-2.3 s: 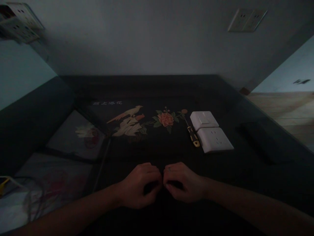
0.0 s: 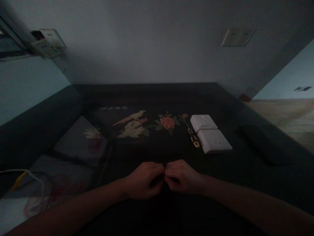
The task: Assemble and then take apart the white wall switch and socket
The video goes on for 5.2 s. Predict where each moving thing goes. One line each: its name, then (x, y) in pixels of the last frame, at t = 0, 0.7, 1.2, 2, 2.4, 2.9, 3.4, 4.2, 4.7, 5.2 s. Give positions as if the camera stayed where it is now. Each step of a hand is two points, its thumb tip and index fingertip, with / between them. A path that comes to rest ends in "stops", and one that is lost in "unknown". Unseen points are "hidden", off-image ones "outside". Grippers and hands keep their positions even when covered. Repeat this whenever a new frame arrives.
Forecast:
left hand: (159, 183)/(161, 183) (163, 165)/(161, 171) (162, 166)/(160, 172) (162, 167)/(159, 174) (163, 167)/(159, 174) (164, 166)/(160, 173) (164, 165)/(161, 171) (164, 165)/(162, 171) (171, 165)/(167, 169) (165, 164)/(162, 171)
right hand: (164, 180)/(169, 186) (161, 180)/(160, 172) (163, 180)/(164, 182) (162, 183)/(163, 184) (161, 182)/(163, 184) (162, 182)/(162, 183) (162, 180)/(163, 182) (163, 180)/(162, 182) (160, 184)/(159, 178) (159, 183)/(159, 178)

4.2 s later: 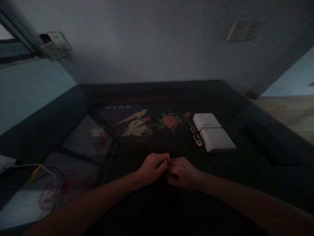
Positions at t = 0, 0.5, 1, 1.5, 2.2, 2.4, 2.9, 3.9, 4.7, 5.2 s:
yellow and black screwdriver: (195, 134) (195, 134) (195, 134) (195, 134) (195, 134) (195, 134) (195, 134) (190, 140) (153, 155) (154, 158)
white wall switch: (207, 121) (207, 121) (207, 121) (207, 121) (207, 121) (207, 121) (207, 121) (206, 121) (176, 129) (170, 131)
white wall socket box: (217, 140) (217, 140) (217, 140) (217, 140) (217, 140) (217, 140) (217, 140) (215, 142) (184, 154) (179, 162)
white socket cover frame: (219, 138) (219, 138) (219, 138) (219, 138) (219, 138) (219, 138) (219, 138) (216, 140) (185, 152) (179, 161)
left hand: (167, 162)/(164, 168) (173, 162)/(169, 166) (167, 161)/(165, 168) (167, 162)/(165, 168) (167, 162)/(164, 167) (167, 161)/(165, 167) (176, 141)/(179, 141) (194, 142)/(191, 136) (153, 156)/(156, 154) (153, 160)/(156, 159)
right hand: (165, 177)/(165, 178) (162, 180)/(162, 174) (162, 179)/(162, 175) (162, 181)/(160, 174) (162, 181)/(160, 174) (162, 180)/(162, 176) (201, 153)/(197, 158) (211, 133)/(209, 124) (180, 145)/(178, 133) (184, 147)/(181, 136)

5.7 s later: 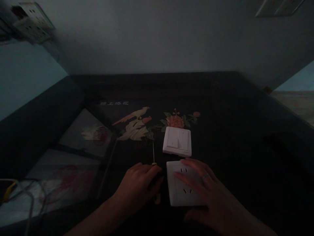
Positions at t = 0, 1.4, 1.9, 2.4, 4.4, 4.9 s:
yellow and black screwdriver: (156, 176) (155, 167) stops
white wall socket box: (186, 183) (175, 206) (170, 206) (169, 210) (177, 235) (180, 234)
white socket cover frame: (187, 183) (183, 194) (181, 199) (180, 206) (192, 234) (193, 234)
left hand: (157, 177)/(160, 177) (180, 220)/(170, 167) outside/(172, 170) outside/(172, 174) unknown
right hand: (187, 208)/(174, 173) outside/(174, 167) outside/(170, 174) outside/(174, 179) outside/(183, 174) outside/(185, 195)

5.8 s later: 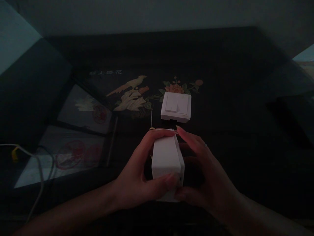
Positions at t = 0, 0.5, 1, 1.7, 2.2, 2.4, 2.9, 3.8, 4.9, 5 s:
white wall socket box: (167, 164) (165, 160) (170, 160) (171, 156) (171, 154) (169, 152) (156, 157) (194, 163) (192, 168) (191, 166)
white socket cover frame: (181, 163) (179, 160) (185, 160) (185, 156) (186, 153) (183, 152) (169, 154) (181, 158) (177, 164) (175, 164)
left hand: (184, 185)/(175, 136) (180, 178)/(174, 139) (187, 180)/(179, 142) (184, 172)/(177, 138) (185, 174)/(179, 140) (182, 175)/(176, 139) (158, 161)/(155, 120) (191, 202)/(181, 132) (179, 190)/(189, 139) (175, 187)/(191, 141)
right hand: (169, 193)/(177, 130) (172, 181)/(168, 135) (183, 175)/(171, 136) (182, 168)/(170, 128) (191, 167)/(176, 141) (192, 173)/(176, 151) (158, 202)/(180, 127) (196, 171)/(196, 131) (179, 179)/(185, 154) (177, 179)/(185, 155)

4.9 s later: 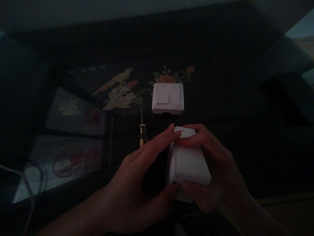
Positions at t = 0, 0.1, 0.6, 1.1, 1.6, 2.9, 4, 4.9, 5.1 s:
white wall socket box: (188, 163) (187, 162) (182, 163) (179, 168) (173, 168) (176, 162) (190, 154) (197, 150) (196, 147)
white socket cover frame: (171, 161) (170, 162) (165, 168) hidden hidden (165, 162) (183, 150) hidden hidden
left hand: (177, 189)/(181, 132) (172, 186)/(184, 135) (166, 188)/(184, 136) (171, 190)/(187, 139) (160, 177)/(177, 139) (177, 195)/(175, 118) (195, 177)/(202, 123) (174, 156)/(194, 142) (175, 154)/(193, 138)
right hand: (175, 177)/(180, 149) (174, 177)/(179, 150) (167, 182)/(175, 156) (165, 182)/(171, 156) (159, 174)/(167, 153) (170, 187)/(160, 133) (185, 168)/(179, 133) (177, 164)/(172, 137) (176, 159)/(171, 135)

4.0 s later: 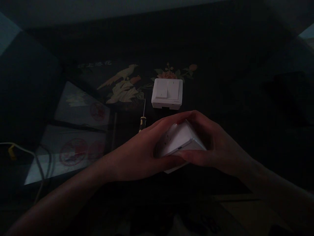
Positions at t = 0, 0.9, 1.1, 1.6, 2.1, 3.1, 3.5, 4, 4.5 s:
white wall socket box: (182, 142) (187, 139) (187, 136) (183, 132) (179, 137) (175, 136) (170, 140) (172, 139) (170, 145)
white socket cover frame: (175, 139) hidden hidden hidden hidden hidden (158, 136) (156, 141) (160, 142)
left hand: (184, 163)/(194, 115) (165, 143)/(186, 131) (166, 140)/(185, 128) (165, 134)/(180, 124) (164, 137)/(182, 128) (165, 137)/(180, 124) (153, 148)/(182, 120) (146, 146)/(184, 124) (150, 147)/(176, 139)
right hand: (175, 154)/(174, 124) (169, 150)/(166, 126) (168, 147)/(166, 125) (166, 143)/(164, 122) (164, 146)/(164, 126) (162, 143)/(165, 126) (162, 143)/(166, 124) (162, 146)/(164, 124) (160, 151)/(161, 127)

